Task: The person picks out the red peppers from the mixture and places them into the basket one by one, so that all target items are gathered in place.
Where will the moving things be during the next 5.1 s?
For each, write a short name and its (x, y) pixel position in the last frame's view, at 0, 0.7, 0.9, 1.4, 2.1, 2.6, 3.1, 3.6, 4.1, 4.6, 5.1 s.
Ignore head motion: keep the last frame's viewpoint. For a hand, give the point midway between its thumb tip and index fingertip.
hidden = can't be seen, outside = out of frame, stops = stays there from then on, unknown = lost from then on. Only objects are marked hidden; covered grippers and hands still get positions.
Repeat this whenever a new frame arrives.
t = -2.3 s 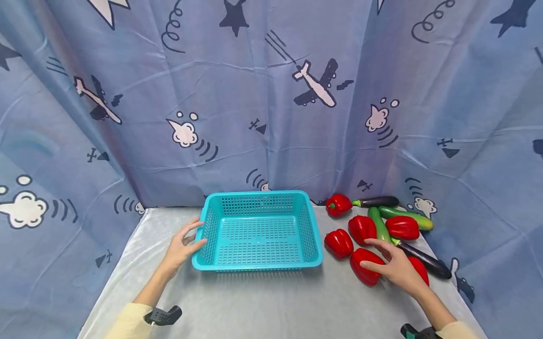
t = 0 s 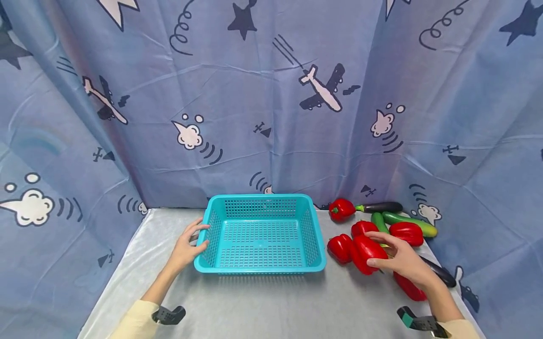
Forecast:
red bell pepper: (368, 254) (346, 239) (343, 237) (332, 231) (313, 223) (295, 219) (282, 214) (276, 213) (268, 209) (265, 210) (262, 214)
right hand: (375, 244) (356, 231) (352, 228) (343, 225) (324, 217) (308, 213) (292, 207) (288, 209) (274, 205) (271, 203) (266, 207)

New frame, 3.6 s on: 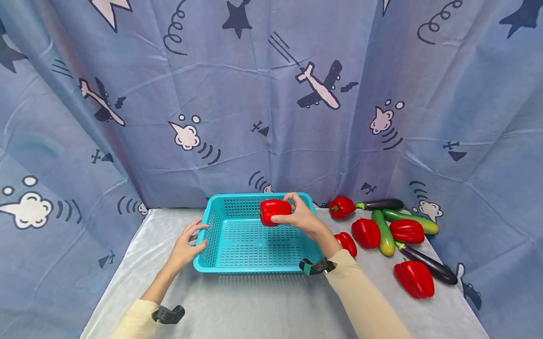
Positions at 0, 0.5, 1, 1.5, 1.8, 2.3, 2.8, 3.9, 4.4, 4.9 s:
red bell pepper: (275, 213) (266, 209) (264, 209) (261, 214) (252, 215) (249, 220) (248, 222) stops
right hand: (287, 208) (272, 205) (269, 203) (265, 206) (258, 207) (257, 212) stops

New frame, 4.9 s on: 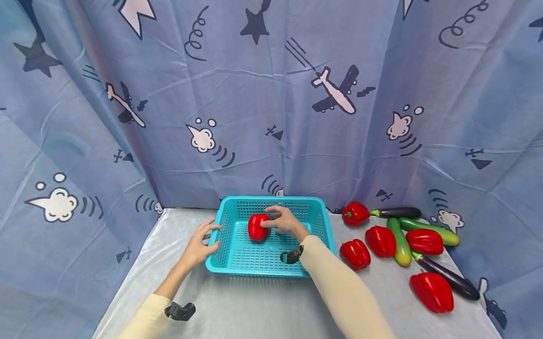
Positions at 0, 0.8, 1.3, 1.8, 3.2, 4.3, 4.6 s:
right hand: (272, 217) (297, 209) (320, 212) (348, 218) (366, 243) (367, 244) (372, 240)

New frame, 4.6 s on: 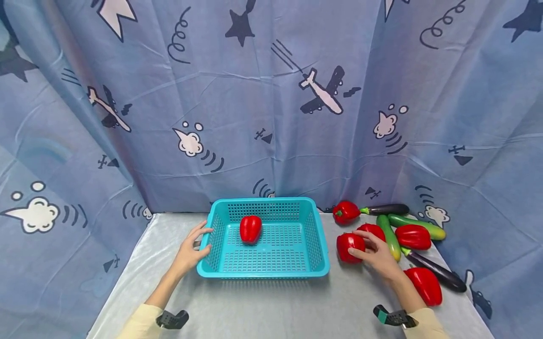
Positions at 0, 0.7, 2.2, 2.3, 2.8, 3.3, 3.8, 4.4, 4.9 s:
red bell pepper: (350, 248) (349, 231) (296, 214) (293, 214) (283, 211) (278, 213) (273, 217) (274, 223) (272, 226)
right hand: (362, 239) (363, 224) (311, 208) (308, 207) (299, 204) (293, 205) (286, 209) (285, 216) (282, 219)

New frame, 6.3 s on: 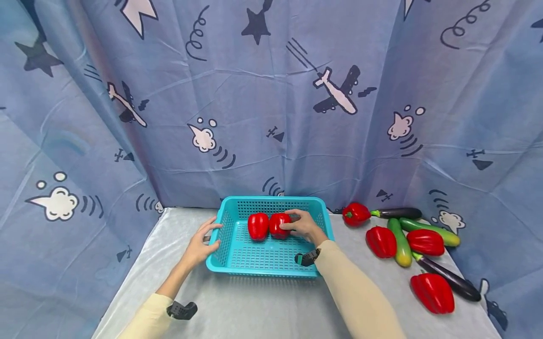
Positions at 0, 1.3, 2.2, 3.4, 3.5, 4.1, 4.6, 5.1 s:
red bell pepper: (433, 293) (433, 293) (433, 293) (433, 293) (433, 293) (433, 293) (433, 293) (424, 286)
right hand: (291, 219) (317, 206) (380, 220) (447, 257) (447, 259) (446, 273) (437, 278) (431, 271)

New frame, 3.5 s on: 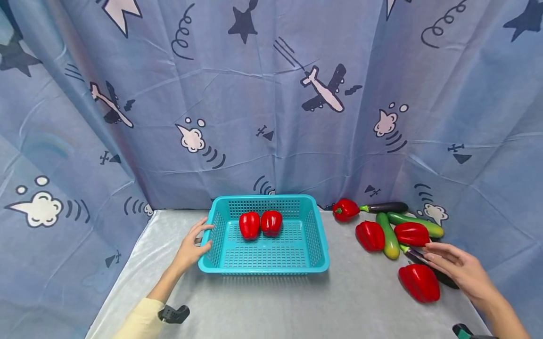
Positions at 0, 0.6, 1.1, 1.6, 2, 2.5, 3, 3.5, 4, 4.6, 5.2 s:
red bell pepper: (419, 282) (419, 282) (419, 282) (411, 276) (402, 264) (384, 254) (357, 244) (343, 234) (325, 223) (305, 217) (292, 216)
right hand: (432, 250) (431, 264) (423, 269) (418, 262) (410, 252) (395, 241) (373, 234) (360, 224) (342, 213) (321, 208) (306, 206)

